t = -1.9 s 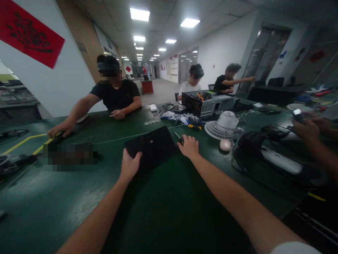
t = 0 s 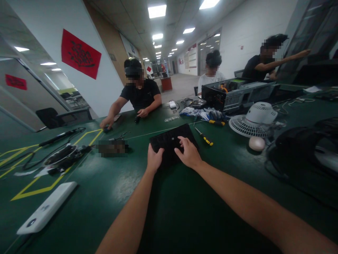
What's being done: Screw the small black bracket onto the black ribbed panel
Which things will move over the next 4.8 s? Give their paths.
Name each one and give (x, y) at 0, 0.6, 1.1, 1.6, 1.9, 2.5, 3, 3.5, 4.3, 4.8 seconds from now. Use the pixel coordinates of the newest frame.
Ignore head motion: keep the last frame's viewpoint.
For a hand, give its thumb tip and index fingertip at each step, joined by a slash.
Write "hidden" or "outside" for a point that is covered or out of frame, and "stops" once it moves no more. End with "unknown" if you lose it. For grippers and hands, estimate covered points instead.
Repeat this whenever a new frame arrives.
yellow and black screwdriver: (204, 138) (204, 138) (204, 138) (204, 138) (204, 138) (207, 128) (193, 124) (186, 132) (183, 134) (182, 135)
right hand: (176, 149)/(176, 138) (177, 146)/(178, 138) (177, 142)/(174, 141) (194, 125)/(197, 132) (203, 135)/(208, 132) (205, 130)/(206, 128) (199, 124)/(195, 122) (192, 133)/(187, 132) (187, 134)/(184, 133) (187, 136)/(185, 135)

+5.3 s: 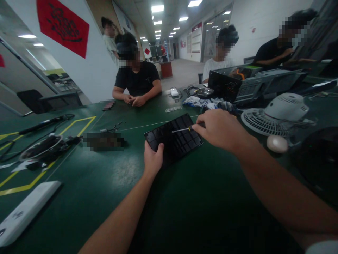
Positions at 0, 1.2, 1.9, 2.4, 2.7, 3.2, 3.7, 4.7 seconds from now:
yellow and black screwdriver: (191, 128) (191, 127) (192, 127) (196, 134) (195, 123) (192, 127) (191, 129) (193, 126)
right hand: (194, 124)/(198, 128) (198, 128)/(193, 124) (196, 127)/(196, 123) (202, 133)/(203, 126) (198, 123)/(199, 121) (195, 126)/(195, 124) (197, 130)/(195, 128) (201, 127)/(199, 126)

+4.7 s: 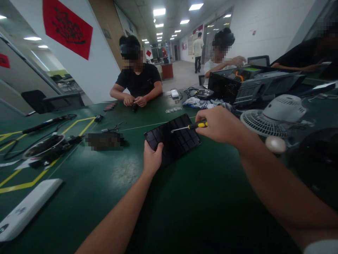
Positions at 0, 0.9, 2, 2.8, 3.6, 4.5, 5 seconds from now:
right hand: (200, 128)/(197, 126) (193, 130)/(199, 132) (195, 124)/(189, 122) (194, 125)/(189, 124) (194, 126)/(192, 124) (199, 130)/(198, 123) (194, 125)/(199, 125)

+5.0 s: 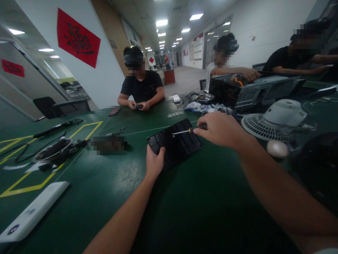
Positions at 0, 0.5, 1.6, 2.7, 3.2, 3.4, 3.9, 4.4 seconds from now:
right hand: (195, 129)/(200, 130) (195, 129)/(198, 130) (194, 130)/(196, 131) (202, 131)/(200, 129) (199, 133)/(196, 130) (199, 133)/(195, 130) (198, 133)/(194, 130) (192, 130)/(199, 135)

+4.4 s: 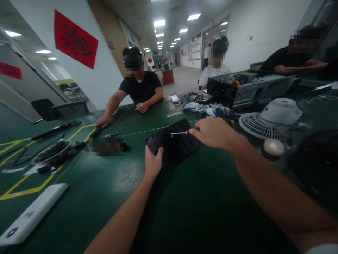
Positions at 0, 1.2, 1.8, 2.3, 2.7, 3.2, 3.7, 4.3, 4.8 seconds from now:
right hand: (190, 130)/(197, 135) (195, 132)/(192, 130) (196, 137)/(197, 133) (201, 130)/(199, 126) (203, 128)/(196, 126) (202, 129)/(195, 126) (199, 131)/(195, 127) stops

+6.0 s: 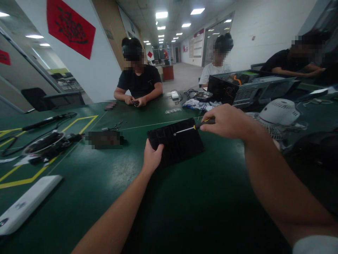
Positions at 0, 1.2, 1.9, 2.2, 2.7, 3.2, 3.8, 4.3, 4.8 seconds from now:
right hand: (202, 126)/(203, 125) (198, 126)/(200, 129) (199, 127)/(204, 134) (199, 127)/(200, 132) (204, 134)/(198, 129) (200, 132)/(199, 130) (197, 131)/(199, 130) (201, 127)/(198, 123) (200, 127)/(196, 123)

